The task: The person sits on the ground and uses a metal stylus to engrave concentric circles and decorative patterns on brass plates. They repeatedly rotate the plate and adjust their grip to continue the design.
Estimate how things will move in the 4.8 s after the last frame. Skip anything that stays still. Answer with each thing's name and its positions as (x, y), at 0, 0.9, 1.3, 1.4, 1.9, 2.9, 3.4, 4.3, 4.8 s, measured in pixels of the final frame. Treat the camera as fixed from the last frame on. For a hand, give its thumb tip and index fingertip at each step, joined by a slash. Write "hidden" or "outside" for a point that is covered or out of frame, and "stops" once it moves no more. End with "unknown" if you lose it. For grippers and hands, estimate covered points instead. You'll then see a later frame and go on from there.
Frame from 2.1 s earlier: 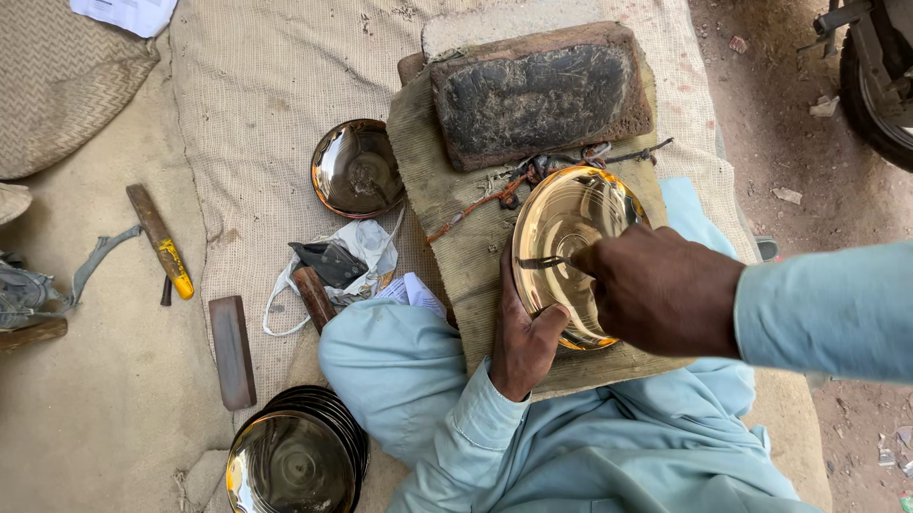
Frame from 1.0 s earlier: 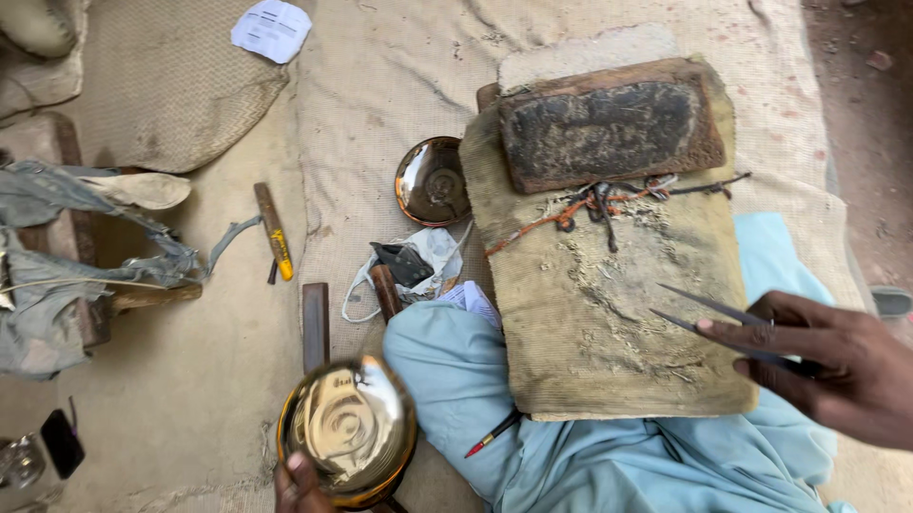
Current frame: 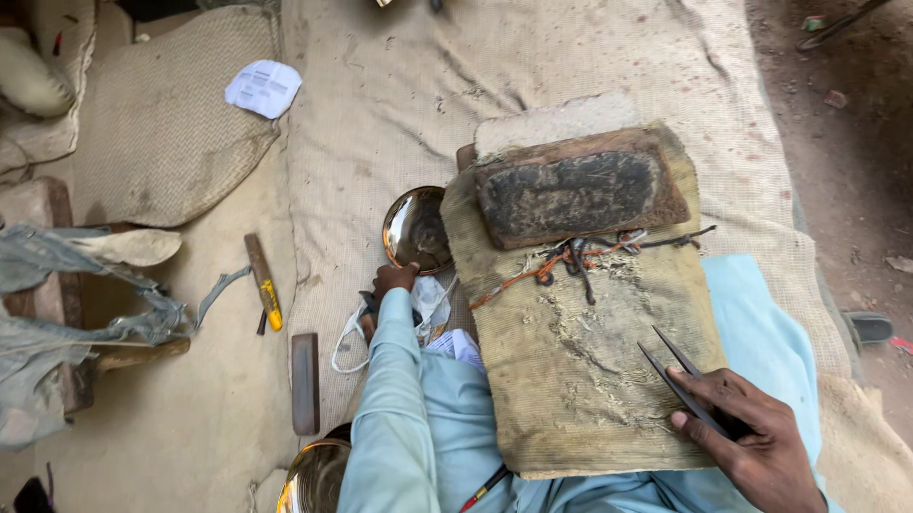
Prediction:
metal divider compass: (689, 385) (705, 378) (732, 402) (720, 406) (680, 378) (681, 365) (602, 318) (627, 332) (604, 320)
shiny brass plate: (419, 229) (378, 313) (632, 339) (645, 336) (680, 335) (672, 335) (633, 328) (617, 348) (605, 339)
left hand: (419, 260)/(392, 270) (355, 349)/(355, 315) (554, 372)/(551, 343) (568, 373)/(570, 349) (590, 375)/(591, 345) (595, 378)/(595, 352) (589, 372)/(592, 352) stops
right hand: (676, 423)/(672, 372) (701, 417)/(695, 365) (712, 429)/(724, 372) (694, 430)/(707, 378) (668, 407)/(683, 355) (672, 399)/(674, 340) (666, 327)/(664, 302) (655, 340)/(649, 313) (623, 339)/(612, 327)

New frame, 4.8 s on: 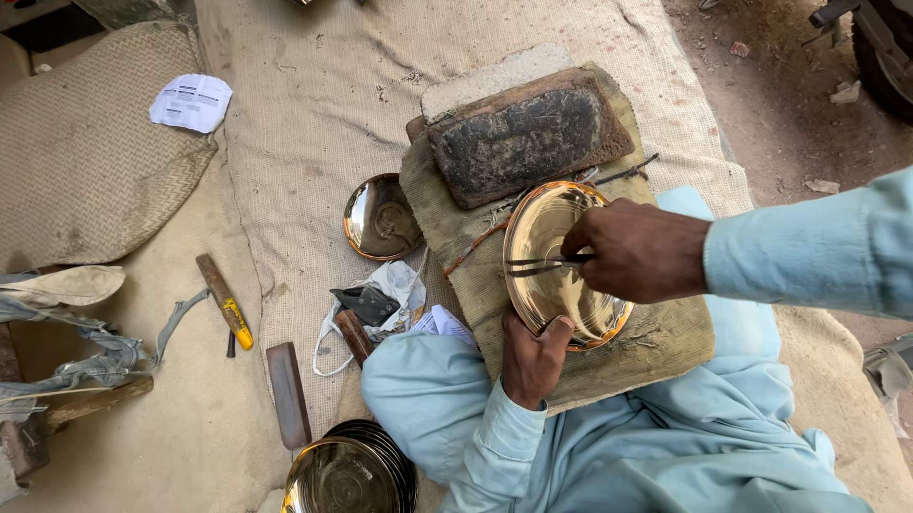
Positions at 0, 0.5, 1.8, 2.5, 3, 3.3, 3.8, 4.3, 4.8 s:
metal divider compass: (568, 261) (606, 275) (675, 308) (669, 314) (689, 315) (693, 289) (692, 321) (671, 327) (668, 325)
shiny brass plate: (568, 265) (568, 261) (347, 496) stops
shiny brass plate: (384, 217) (384, 217) (384, 217) (401, 229) (380, 266) (356, 305) (632, 286) (604, 286) (598, 284)
left hand: (562, 319)/(565, 299) (564, 319)/(566, 302) (364, 293)/(343, 301) (392, 262)/(373, 277) (345, 275)/(342, 282) (345, 344)/(340, 336) (568, 323)/(538, 264) (568, 354)/(556, 295) (575, 352)/(571, 307)
right hand: (588, 274)/(577, 268) (649, 306)/(609, 267) (666, 348)/(658, 299) (663, 353)/(655, 307) (675, 351)/(672, 303) (704, 320)/(689, 277) (688, 352)/(695, 299) (672, 358)/(669, 304) (676, 356)/(668, 299)

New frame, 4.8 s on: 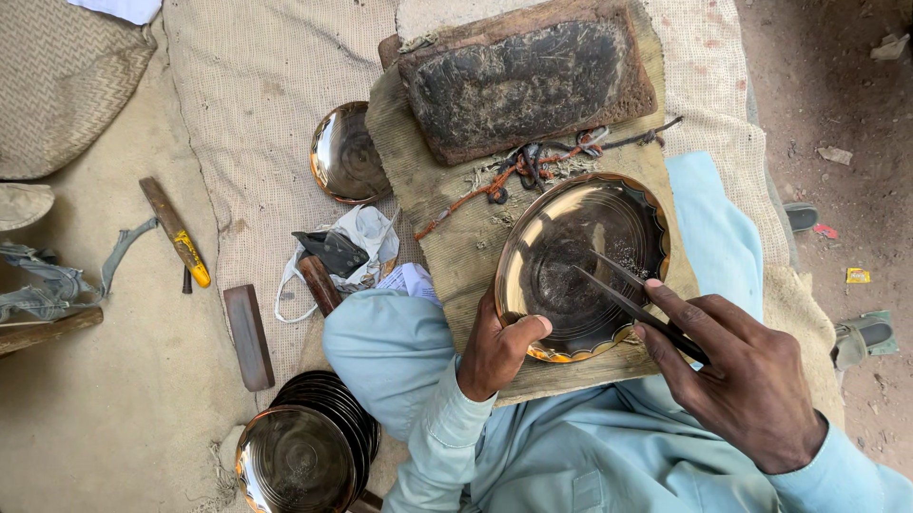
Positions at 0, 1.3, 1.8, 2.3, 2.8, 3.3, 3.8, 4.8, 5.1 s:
metal divider compass: (645, 308) (612, 265) (583, 243) (602, 277) (597, 268) (597, 281) (596, 261) (663, 313) (671, 313)
shiny brass plate: (582, 266) (578, 267) (566, 263) (567, 271) (564, 279) (557, 271) (588, 281) (289, 488) (289, 488)
left hand: (541, 323)/(544, 272) (544, 321)/(553, 298) (548, 316)/(555, 304) (559, 319)/(557, 316) (558, 315)/(573, 302) (551, 315)/(567, 302) (558, 332)/(559, 323) (283, 328)/(259, 324) (368, 191)/(337, 206)
right hand: (646, 341)/(650, 281) (658, 305)/(607, 262) (648, 255)/(611, 220) (624, 286)/(652, 297) (626, 291)/(583, 262) (643, 339)/(594, 286) (671, 245)/(670, 211) (652, 358)/(636, 303) (655, 349)/(652, 296)

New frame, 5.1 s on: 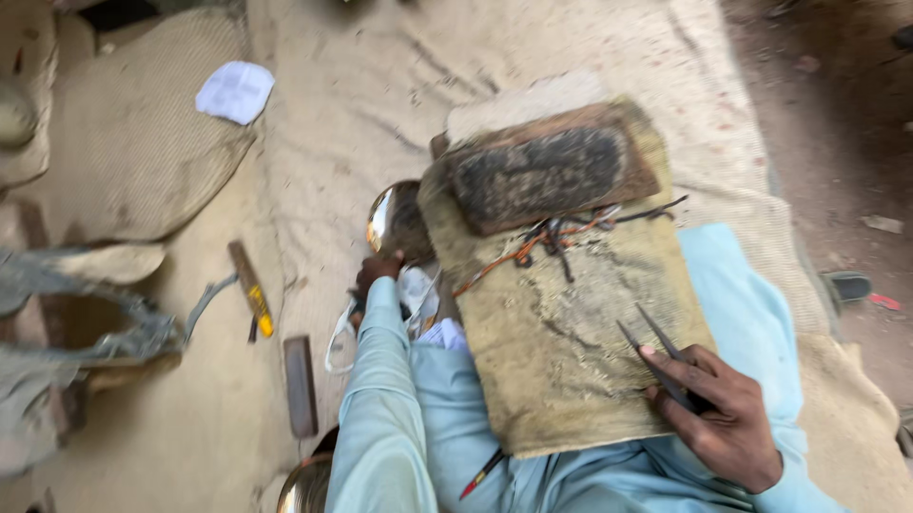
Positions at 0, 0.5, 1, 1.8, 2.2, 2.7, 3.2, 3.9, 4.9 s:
metal divider compass: (663, 362) (694, 337) (690, 370) (635, 352) (634, 354) (630, 338) (566, 309) (595, 321) (602, 340)
shiny brass plate: (399, 221) (350, 284) (568, 329) (569, 318) (566, 320) (567, 318) (554, 317) (563, 314) (571, 326)
left hand: (403, 250)/(376, 263) (328, 325)/(321, 319) (535, 362)/(535, 327) (554, 363)/(548, 322) (553, 366)/(544, 319) (557, 365)/(555, 333) (556, 363)/(543, 314) (558, 355)/(558, 314) (564, 367)/(569, 328)
right hand: (653, 397)/(645, 346) (688, 371)/(690, 313) (687, 398)/(702, 348) (640, 380)/(636, 331) (639, 381)/(634, 333) (652, 369)/(627, 320) (635, 298)/(613, 282) (609, 323)/(643, 336) (640, 392)/(599, 339)

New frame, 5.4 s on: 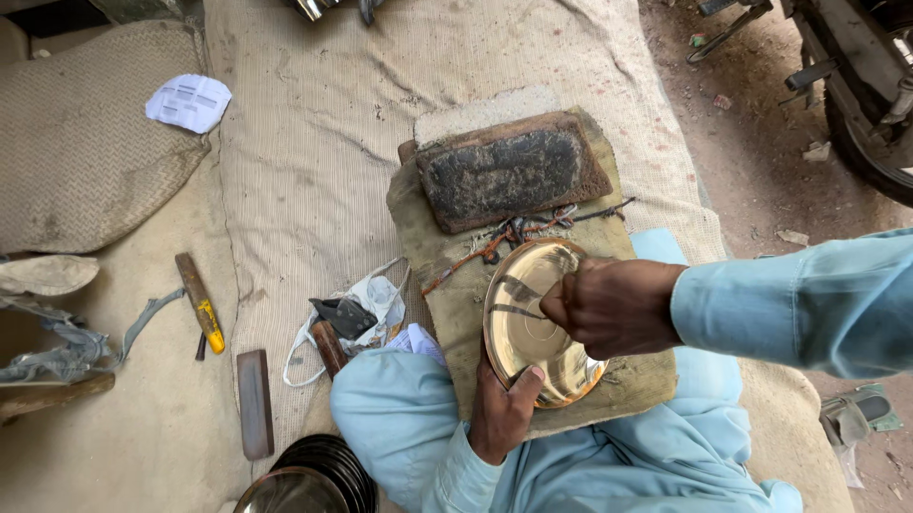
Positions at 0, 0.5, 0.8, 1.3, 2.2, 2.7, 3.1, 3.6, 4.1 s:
metal divider compass: (542, 308) (653, 326) (649, 374) (633, 376) (622, 356) (626, 352) (595, 345) (564, 340) (599, 363)
right hand: (618, 317)/(633, 283) (662, 346)/(639, 311) (655, 402)/(633, 358) (648, 407)/(625, 367) (636, 379)/(610, 343) (636, 384)/(616, 334) (654, 372)/(608, 331) (638, 375)/(591, 336) (655, 417)/(629, 383)

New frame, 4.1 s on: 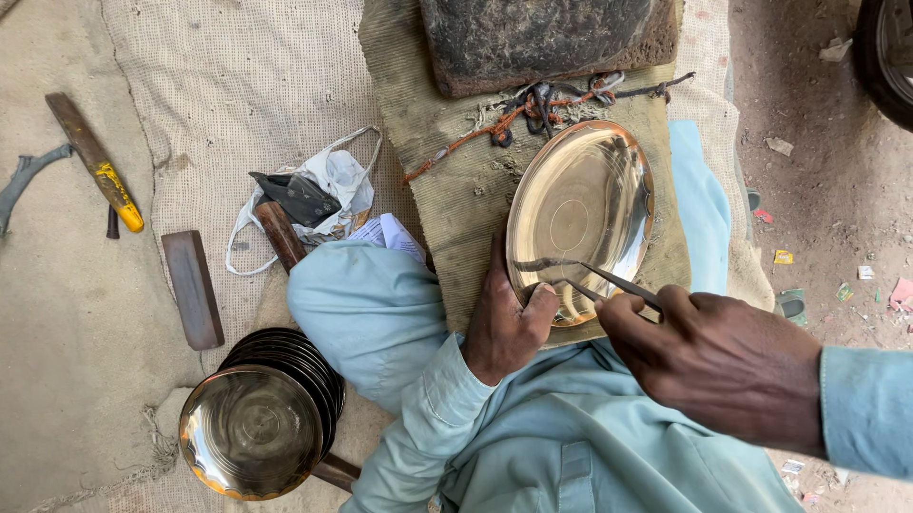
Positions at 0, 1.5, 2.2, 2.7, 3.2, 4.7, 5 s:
metal divider compass: (613, 289) (641, 278) (716, 189) (630, 179) (652, 308) (601, 271) (603, 269)
shiny brass plate: (578, 224) (574, 218) (600, 214) (573, 224) (570, 217) stops
left hand: (546, 289)/(530, 212) (541, 289)/(521, 208) (569, 302)/(550, 236) (531, 273)/(528, 213) (533, 247)/(499, 193) stops
right hand: (669, 356)/(646, 315) (622, 268)/(656, 302) (667, 231)/(701, 193) (613, 195)/(618, 135) (655, 348)/(652, 284) (651, 292)/(640, 274) (648, 290)/(638, 272)

